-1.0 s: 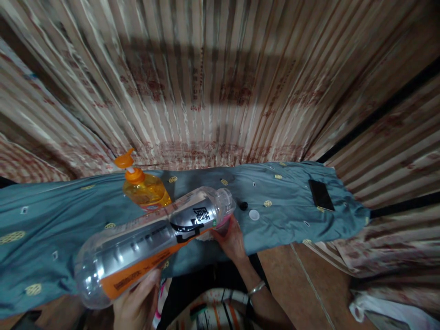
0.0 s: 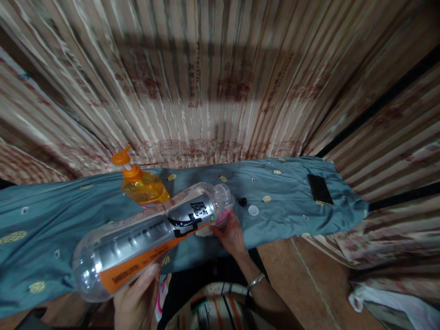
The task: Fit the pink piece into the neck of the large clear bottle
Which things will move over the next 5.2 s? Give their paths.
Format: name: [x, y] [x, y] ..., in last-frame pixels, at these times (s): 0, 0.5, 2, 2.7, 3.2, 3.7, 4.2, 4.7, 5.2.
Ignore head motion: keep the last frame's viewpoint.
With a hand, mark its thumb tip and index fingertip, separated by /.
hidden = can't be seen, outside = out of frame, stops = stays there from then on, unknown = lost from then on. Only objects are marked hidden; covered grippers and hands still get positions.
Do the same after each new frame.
left hand: [158, 260]/[142, 242] [154, 257]/[143, 245] [157, 252]/[146, 245] [156, 251]/[146, 251] [155, 249]/[144, 244] [155, 249]/[148, 249] [156, 250]/[146, 247] [155, 251]/[145, 248] [155, 251]/[146, 244]

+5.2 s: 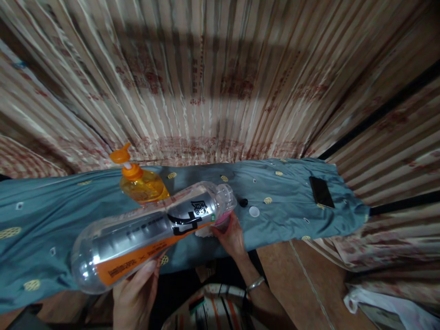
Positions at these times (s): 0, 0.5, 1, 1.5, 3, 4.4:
left hand: [154, 253]/[145, 246] [156, 252]/[143, 247] [157, 254]/[147, 252] [155, 255]/[146, 250] [155, 253]/[143, 253] [154, 250]/[142, 237]

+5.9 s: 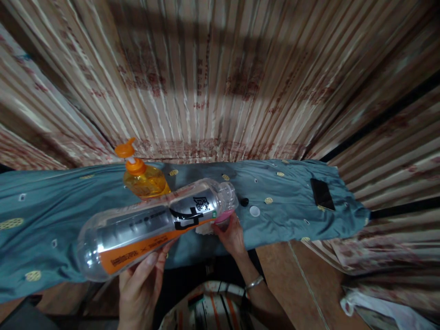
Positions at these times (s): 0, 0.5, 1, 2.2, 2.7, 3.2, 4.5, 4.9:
left hand: [156, 247]/[147, 231] [159, 244]/[148, 232] [158, 242]/[148, 237] [163, 241]/[148, 234] [161, 240]/[148, 234] [163, 239]/[153, 246] [159, 239]/[146, 241] [158, 237]/[147, 232]

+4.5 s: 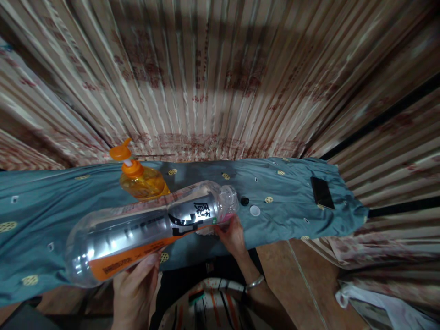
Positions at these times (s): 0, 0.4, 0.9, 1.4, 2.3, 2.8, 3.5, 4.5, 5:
left hand: [158, 245]/[145, 247] [158, 243]/[146, 237] [160, 241]/[147, 237] [160, 243]/[146, 233] [162, 244]/[147, 243] [162, 246]/[145, 250] [165, 246]/[144, 253] [159, 243]/[145, 234] [161, 244]/[147, 236]

